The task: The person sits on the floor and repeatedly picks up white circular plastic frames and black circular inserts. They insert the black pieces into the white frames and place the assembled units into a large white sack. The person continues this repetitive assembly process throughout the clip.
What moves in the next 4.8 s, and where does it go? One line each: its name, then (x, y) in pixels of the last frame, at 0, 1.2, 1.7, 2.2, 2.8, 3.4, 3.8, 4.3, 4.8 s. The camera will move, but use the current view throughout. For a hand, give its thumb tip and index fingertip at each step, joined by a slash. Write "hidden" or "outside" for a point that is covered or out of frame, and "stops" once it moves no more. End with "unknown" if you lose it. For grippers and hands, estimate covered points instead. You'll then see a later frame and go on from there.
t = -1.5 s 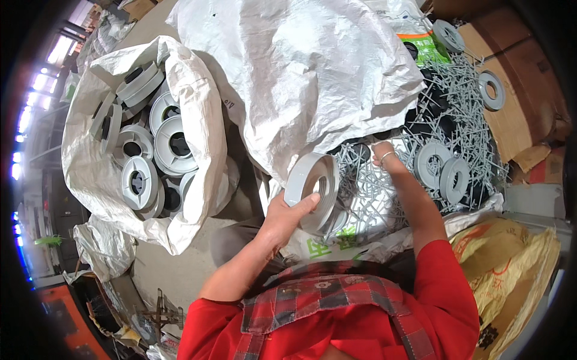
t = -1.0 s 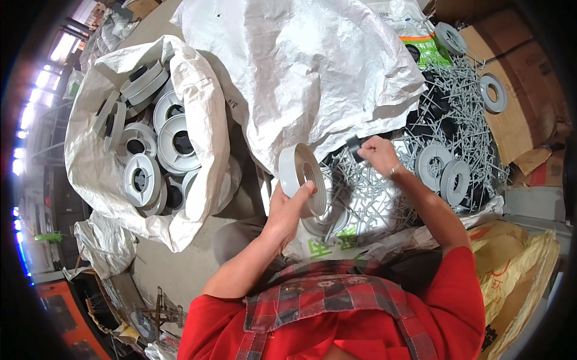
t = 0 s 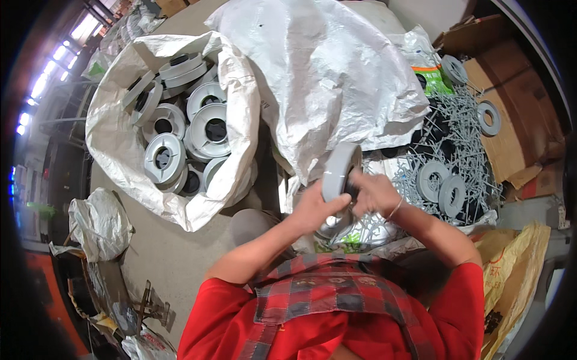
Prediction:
grey plastic ring frame: (340, 175) (170, 108) stops
black round insert: (351, 184) (171, 107) stops
grey plastic ring frame: (334, 225) (348, 203) (335, 174) (327, 174) (351, 174) (355, 178) (372, 177) (358, 177) (184, 68)
black round insert: hidden hidden hidden (371, 177) (360, 178) (364, 183) (362, 171) (370, 176) (178, 71)
left hand: (343, 194)/(344, 184) (341, 182)/(325, 161) (338, 181)/(330, 175) (336, 179)/(327, 173) (346, 172)/(351, 172) (359, 194)/(354, 178) (351, 215)/(364, 172) (355, 215)/(357, 174) (294, 152)/(278, 106)
right hand: (354, 181)/(355, 182) (356, 201)/(361, 189) (370, 161)/(377, 161) (373, 170)/(376, 170) (361, 181)/(368, 162) (364, 193)/(368, 172) (394, 164)/(368, 167) (386, 175)/(366, 171) (412, 192)/(423, 186)

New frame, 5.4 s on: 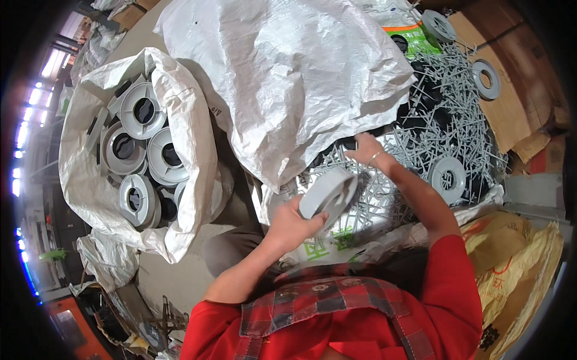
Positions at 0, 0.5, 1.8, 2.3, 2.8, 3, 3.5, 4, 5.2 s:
grey plastic ring frame: (328, 198) (296, 183) (316, 186) (186, 155) (100, 134) stops
black round insert: (349, 143) (348, 164) (330, 201) (182, 162) (95, 135) stops
grey plastic ring frame: hidden hidden (417, 136) (359, 158) (356, 173) (304, 202) (275, 180) (285, 180) (319, 187)
left hand: (324, 217)/(318, 205) (306, 191)/(300, 181) (320, 231)/(318, 215) (223, 201)/(180, 168) (306, 199)/(295, 182) (298, 195)/(300, 191) (282, 189)/(281, 181) (291, 191)/(287, 179) (313, 208)/(319, 196)
right hand: (344, 153)/(354, 142) (349, 178)/(352, 150) (333, 220)/(336, 184) (352, 170)/(358, 156) (348, 202)/(353, 188) (324, 214)/(321, 198) (325, 166)/(329, 164) (317, 162)/(323, 158) (334, 220)/(337, 179)

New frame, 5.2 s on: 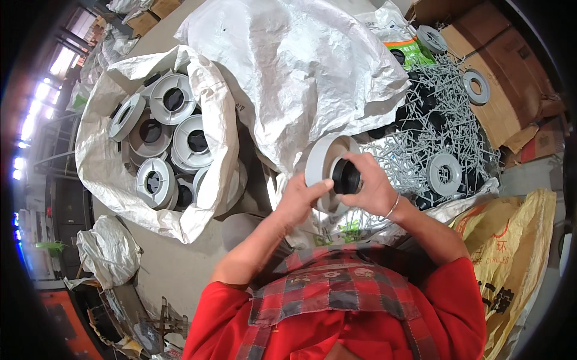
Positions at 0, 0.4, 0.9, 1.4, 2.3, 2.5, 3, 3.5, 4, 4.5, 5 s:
grey plastic ring frame: (330, 171) (348, 167) (345, 169) (317, 189) (153, 144) stops
black round insert: (346, 176) (343, 160) (336, 179) (331, 195) (154, 146) stops
bunch of grey plastic sprues: (392, 166) (392, 166) (392, 166) (392, 166) (368, 180) (350, 177) (345, 183) (353, 196) (369, 175) (553, 120) hidden
left hand: (328, 178)/(332, 172) (343, 224)/(338, 170) (338, 213)/(326, 165) (321, 224)/(322, 211) (337, 176)/(333, 180) (330, 191)/(332, 198) (318, 199)/(306, 207) (335, 198)/(350, 206) (342, 172)/(360, 175) unknown
right hand: (345, 195)/(346, 158) (362, 164)/(345, 160) (350, 170)/(344, 162) (329, 211)/(338, 173) (382, 171)/(400, 153) (353, 195)/(362, 174) (358, 164)/(367, 146) (360, 188)/(365, 187) (363, 151)/(360, 151) unknown

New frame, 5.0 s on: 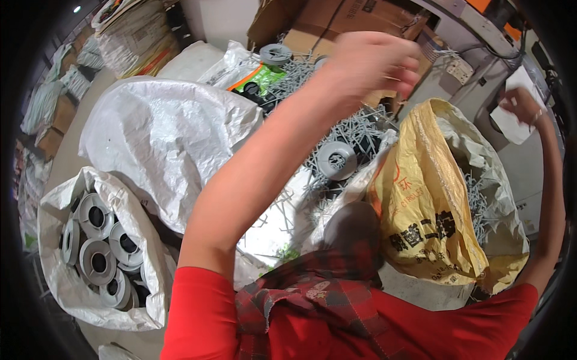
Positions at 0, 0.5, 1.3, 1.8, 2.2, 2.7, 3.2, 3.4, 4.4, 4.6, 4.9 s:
grey plastic ring frame: (323, 62) (323, 62) (323, 62) (323, 62) (323, 62) (323, 62) (319, 118) (318, 125) (301, 167) stops
grey plastic ring frame: hidden hidden hidden hidden hidden hidden hidden hidden (317, 120) (301, 115) (299, 190)
bunch of grey plastic sprues: hidden (316, 103) (316, 103) (313, 105) (307, 109) (316, 112) (298, 146) (290, 158) (279, 193) stops
left hand: (418, 47)/(412, 56) (222, 206)/(227, 205) (253, 229)/(250, 226) (259, 236)/(253, 231) (268, 238)/(262, 231) (266, 241)/(260, 231) (272, 237)/(266, 226) (272, 239)/(265, 229) (274, 241)/(268, 232) (274, 241)/(268, 231) (269, 243)/(261, 232)
right hand: (501, 105)/(508, 107) (291, 106)/(298, 99) (301, 118)/(313, 108) (326, 109)/(343, 99) (318, 127)/(327, 116) (322, 102)/(335, 105) (303, 146)/(314, 135) (295, 159)/(306, 147) (340, 135)/(355, 129) (325, 131)/(333, 130) (303, 88)/(319, 86)

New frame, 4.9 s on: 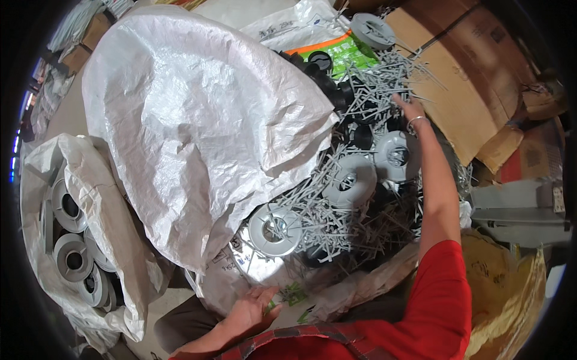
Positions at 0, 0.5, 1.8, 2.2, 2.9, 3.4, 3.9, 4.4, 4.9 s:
grey plastic ring frame: (349, 181) (349, 181) (349, 181) (349, 181) (335, 186) (303, 210) (223, 203) (226, 217) (233, 223)
bunch of grey plastic sprues: (320, 214) (320, 214) (320, 214) (320, 214) (320, 214) (320, 214) (320, 214) (320, 214) (317, 228)
left hand: (279, 309)/(274, 289) (284, 308)/(278, 288) (272, 336)/(276, 310) (270, 359)/(278, 341) (272, 327)/(277, 304) (226, 301)/(168, 270) (177, 286)/(174, 265) (178, 291)/(176, 268) (182, 300)/(181, 274)
right hand: (392, 95)/(408, 98) (383, 113)/(401, 105) unknown

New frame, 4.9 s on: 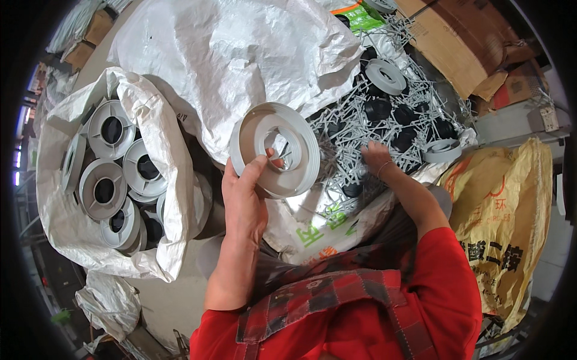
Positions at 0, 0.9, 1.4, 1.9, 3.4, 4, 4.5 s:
grey plastic ring frame: (275, 149) (245, 149) (241, 149) (238, 144) (257, 152) (256, 152) (263, 154)
bunch of grey plastic sprues: (347, 157) (325, 175) (323, 183) (349, 213) hidden hidden hidden
left hand: (262, 158)/(257, 142) (220, 164)/(220, 145) (216, 165)/(216, 147) (208, 160)/(214, 141) (234, 160)/(235, 146) (234, 163)/(233, 146) (242, 166)/(243, 147)
right hand: (368, 157)/(365, 147) (334, 194)/(332, 160) (335, 186)/(328, 173) (358, 169)/(360, 157) (384, 143)/(395, 163) (356, 159)/(386, 158) (358, 164)/(373, 153)

